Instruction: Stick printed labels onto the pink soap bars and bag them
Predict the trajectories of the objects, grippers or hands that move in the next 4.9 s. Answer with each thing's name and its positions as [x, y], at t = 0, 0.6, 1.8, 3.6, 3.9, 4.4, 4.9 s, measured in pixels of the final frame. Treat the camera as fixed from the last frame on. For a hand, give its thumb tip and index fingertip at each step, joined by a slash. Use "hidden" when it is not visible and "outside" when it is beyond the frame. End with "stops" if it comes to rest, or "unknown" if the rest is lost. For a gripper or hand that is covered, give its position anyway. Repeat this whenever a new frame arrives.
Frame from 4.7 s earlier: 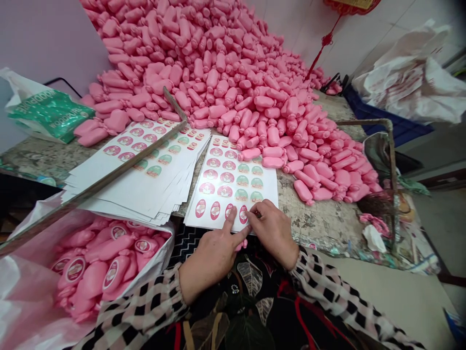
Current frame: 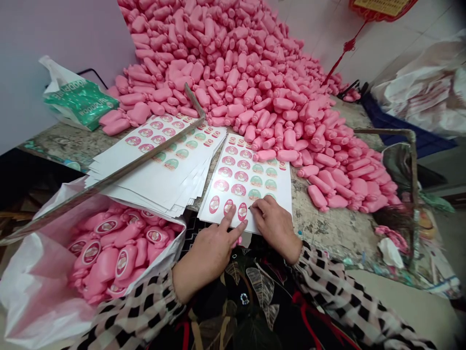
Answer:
pink soap bar: [237, 241] hidden [227, 226] hidden hidden hidden hidden
pink soap bar: [317, 197] [317, 197] [317, 197] [296, 195] [222, 253] [220, 239] [226, 239]
oval pink printed label: [242, 211] [242, 211] [232, 225] hidden hidden hidden hidden
left hand: [233, 240]/[247, 222] [236, 238]/[255, 218] [220, 195]/[244, 203] [161, 210]/[170, 209] [226, 223]/[246, 248] [217, 241]/[229, 219] [221, 239]/[235, 220]
right hand: [255, 208]/[254, 210] [252, 210]/[251, 214] [241, 221]/[246, 225] [301, 208]/[299, 191] [247, 259]/[227, 240] [241, 204]/[241, 205] [240, 207]/[241, 209]

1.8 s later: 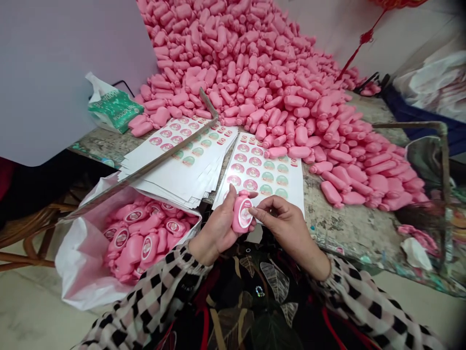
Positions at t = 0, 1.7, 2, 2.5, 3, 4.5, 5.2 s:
pink soap bar: [331, 193] [308, 188] [237, 237] [234, 227] [239, 229] [224, 222] [241, 219]
oval pink printed label: [241, 200] [241, 200] [241, 200] [241, 200] [241, 200] [248, 203] [243, 218]
left hand: [234, 187]/[256, 195] [182, 198]/[189, 199] [240, 212]/[258, 236] [231, 230]/[242, 210] [234, 229]/[248, 212] [226, 202]/[236, 200] [238, 194]/[256, 203]
right hand: [254, 209]/[258, 214] [313, 202]/[311, 185] [260, 244]/[242, 225] [253, 197]/[253, 199] [252, 200]/[253, 202] [256, 202]/[261, 206] [253, 216]/[254, 220]

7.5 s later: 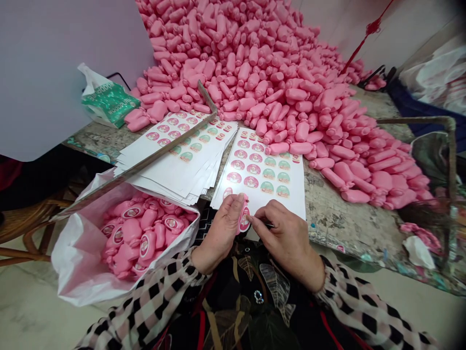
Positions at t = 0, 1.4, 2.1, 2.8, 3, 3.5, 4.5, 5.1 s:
pink soap bar: [241, 216] [233, 214] [227, 212] [224, 217] [230, 225] [235, 230] stops
oval pink printed label: [244, 220] [239, 218] [241, 216] [253, 209] [263, 202] [254, 211] [255, 212] [258, 210]
left hand: [243, 197]/[248, 203] [231, 195]/[232, 201] [214, 193]/[226, 197] [221, 195]/[230, 199] [238, 209]/[238, 212] [243, 211]/[244, 214] [245, 212]/[245, 214] [248, 217]/[245, 216]
right hand: [255, 218]/[256, 223] [250, 225]/[253, 233] [251, 225]/[254, 231] [265, 213]/[267, 219] [272, 208]/[274, 211] [264, 214]/[266, 220] [264, 214]/[266, 219] [268, 213]/[270, 218]

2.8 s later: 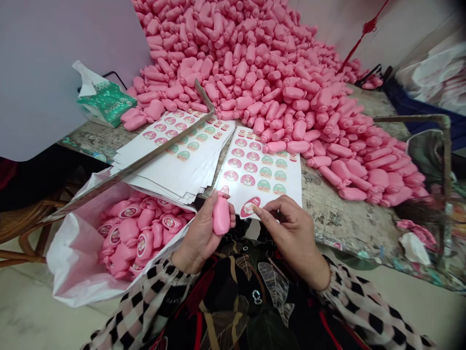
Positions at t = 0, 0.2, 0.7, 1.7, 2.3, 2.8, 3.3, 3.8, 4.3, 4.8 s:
pink soap bar: [221, 215] [227, 223] [232, 228] [232, 228] [233, 228] [233, 228] [232, 229] [230, 228] [228, 223] [227, 223]
oval pink printed label: [250, 207] [260, 200] [250, 209] [251, 210] [255, 208] [245, 222] [257, 206] [255, 207] [251, 212] [250, 213]
left hand: [218, 193]/[227, 197] [235, 207]/[234, 210] [240, 209]/[241, 212] [241, 210]/[242, 212] [245, 215]/[243, 214] [241, 209]/[242, 209] [240, 212]/[243, 213] [244, 217]/[242, 212] [245, 217]/[238, 210] [244, 216]/[236, 209]
right hand: [261, 211]/[264, 217] [269, 205]/[271, 209] [260, 212]/[263, 217] [261, 212]/[263, 217] [264, 210]/[267, 216] [255, 222]/[258, 228] [267, 208]/[268, 213] [264, 210]/[265, 215] [261, 215]/[262, 219] [261, 215]/[261, 219]

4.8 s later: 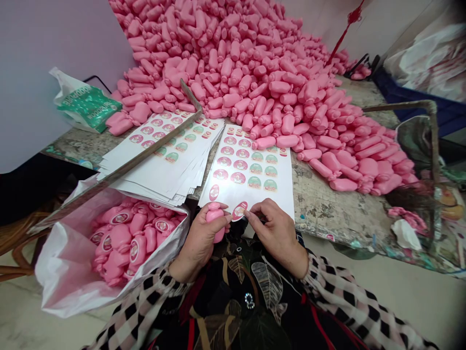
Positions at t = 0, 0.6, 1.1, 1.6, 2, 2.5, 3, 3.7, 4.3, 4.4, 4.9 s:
pink soap bar: [216, 223] [216, 223] [215, 222] [216, 225] [216, 229] [225, 240] [227, 245] stops
oval pink printed label: [239, 211] [237, 214] [237, 214] [240, 211] [239, 224] [232, 248] stops
left hand: [232, 214]/[225, 208] [233, 215]/[225, 208] [231, 217]/[224, 209] [231, 214]/[226, 211] [215, 206]/[232, 210] [223, 213]/[242, 218] [225, 217]/[245, 227] stops
right hand: [250, 212]/[250, 216] [245, 214]/[249, 218] [246, 214]/[249, 219] [249, 213]/[252, 218] [248, 223]/[254, 225] [240, 249]/[244, 249] [240, 254]/[244, 254] stops

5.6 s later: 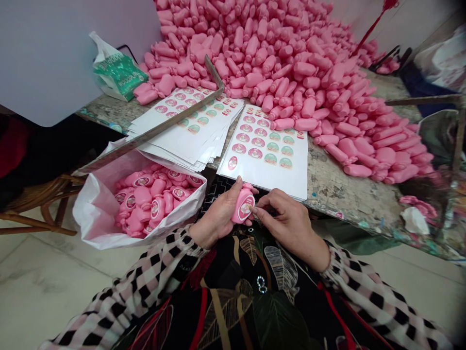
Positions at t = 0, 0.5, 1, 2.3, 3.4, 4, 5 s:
pink soap bar: [242, 204] [243, 204] [242, 203] [244, 203] [246, 197] [250, 190] hidden
oval pink printed label: [246, 207] [246, 207] [246, 205] [248, 204] [247, 198] [250, 190] hidden
left hand: [244, 179]/[257, 191] [243, 179]/[257, 189] [242, 179]/[258, 189] [261, 209]/[255, 191] [237, 176]/[258, 188] [240, 167]/[261, 186] unknown
right hand: [257, 209]/[258, 211] [257, 209]/[259, 211] [257, 208]/[258, 210] [256, 209]/[257, 210] [259, 200]/[263, 200] [267, 182]/[274, 184] [330, 154]/[330, 145]

